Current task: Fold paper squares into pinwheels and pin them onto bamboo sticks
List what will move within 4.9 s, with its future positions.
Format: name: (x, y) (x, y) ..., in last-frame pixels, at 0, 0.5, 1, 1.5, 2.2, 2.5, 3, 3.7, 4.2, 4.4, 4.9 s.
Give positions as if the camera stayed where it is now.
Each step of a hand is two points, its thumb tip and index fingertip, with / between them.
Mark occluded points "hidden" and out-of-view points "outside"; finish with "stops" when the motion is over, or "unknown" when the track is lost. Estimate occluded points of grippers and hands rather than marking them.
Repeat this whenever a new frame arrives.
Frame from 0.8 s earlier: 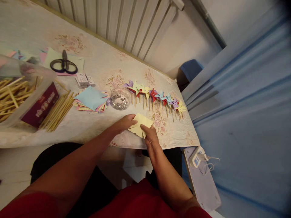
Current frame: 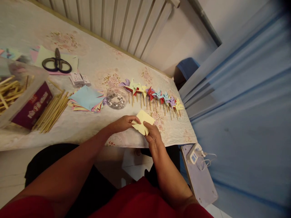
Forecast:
left hand: (138, 126)/(140, 125) (139, 124)/(136, 126) (137, 124)/(135, 125) (136, 124)/(135, 124) (136, 124)/(135, 124) (136, 124)/(135, 124) (136, 124)/(135, 124) (136, 124)/(134, 125) (135, 124)/(134, 126) (136, 124)/(135, 124) (138, 119)/(136, 120)

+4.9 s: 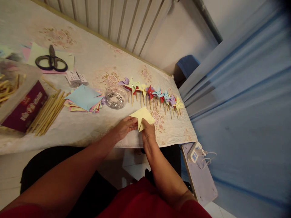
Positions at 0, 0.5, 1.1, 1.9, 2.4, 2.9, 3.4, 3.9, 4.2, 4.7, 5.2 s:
yellow paper square for a pinwheel: (142, 117) (138, 118) (136, 117) (137, 116) (137, 116) (137, 117) (137, 117) (138, 117) (137, 117) (139, 121) (140, 125)
left hand: (138, 119)/(137, 120) (137, 120)/(136, 121) (136, 120)/(137, 118) (137, 121)/(136, 124) (139, 121)/(137, 125) (137, 122)/(136, 125) (137, 123)/(135, 125) (137, 122)/(136, 124) (138, 122)/(136, 124) (138, 125)/(139, 124) (138, 129)/(139, 129)
right hand: (143, 119)/(144, 114) (137, 119)/(138, 114) (146, 122)/(145, 122) (139, 124)/(137, 125) (140, 122)/(139, 125) (139, 123)/(139, 125) (139, 124)/(139, 126) (139, 123)/(139, 126) (139, 124)/(138, 126) (146, 121)/(145, 123) (139, 126)/(138, 122)

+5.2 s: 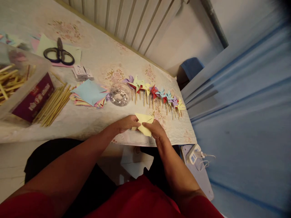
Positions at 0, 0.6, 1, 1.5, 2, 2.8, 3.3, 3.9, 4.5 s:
yellow paper square for a pinwheel: (143, 124) (146, 121) (145, 117) (142, 117) stops
left hand: (140, 127)/(142, 127) (141, 115)/(142, 117) (141, 118)/(143, 117) (141, 118)/(141, 117) (140, 118)/(141, 116) (139, 117)/(140, 115) (140, 118)/(140, 117) stops
right hand: (142, 124)/(141, 120) (145, 120)/(144, 116) (144, 116)/(144, 113) (141, 117)/(141, 113) (142, 117)/(141, 115) (142, 128)/(140, 123) (141, 122)/(140, 124) stops

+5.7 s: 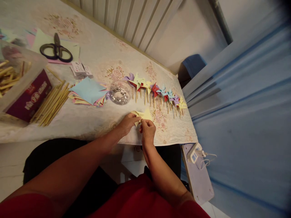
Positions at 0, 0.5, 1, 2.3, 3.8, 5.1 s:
yellow paper square for a pinwheel: (143, 116) (143, 117) (144, 122) (142, 118) (139, 117) (140, 116)
right hand: (142, 119)/(141, 124) (155, 119)/(155, 120) (144, 122)/(143, 121) (142, 118)/(143, 118) (143, 128)/(140, 124) (142, 118)/(142, 123)

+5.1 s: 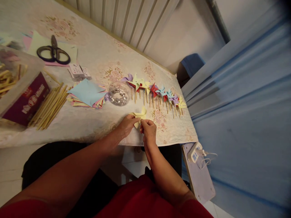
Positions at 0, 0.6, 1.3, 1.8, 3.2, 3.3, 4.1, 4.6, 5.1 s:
left hand: (142, 119)/(142, 120) (142, 119)/(140, 121) (142, 119)/(140, 122) (142, 120)/(143, 118) (140, 118)/(140, 117) (138, 115)/(138, 114) (135, 118)/(135, 117) stops
right hand: (142, 119)/(142, 124) (142, 119)/(143, 124) (142, 119)/(142, 124) (148, 117)/(148, 120) (141, 116)/(142, 118) (144, 114)/(145, 115) (122, 92)/(121, 93) (119, 98)/(117, 100) (119, 91)/(119, 95)

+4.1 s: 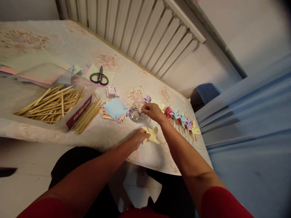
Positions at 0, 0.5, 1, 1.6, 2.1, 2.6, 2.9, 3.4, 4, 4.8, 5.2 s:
small silver pin: hidden hidden (139, 110) (159, 144) (156, 145) stops
right hand: (144, 111)/(143, 112) (138, 115)/(136, 117) (140, 110)/(139, 113) (161, 146)/(160, 150) (158, 145)/(156, 146) (158, 148)/(155, 148) stops

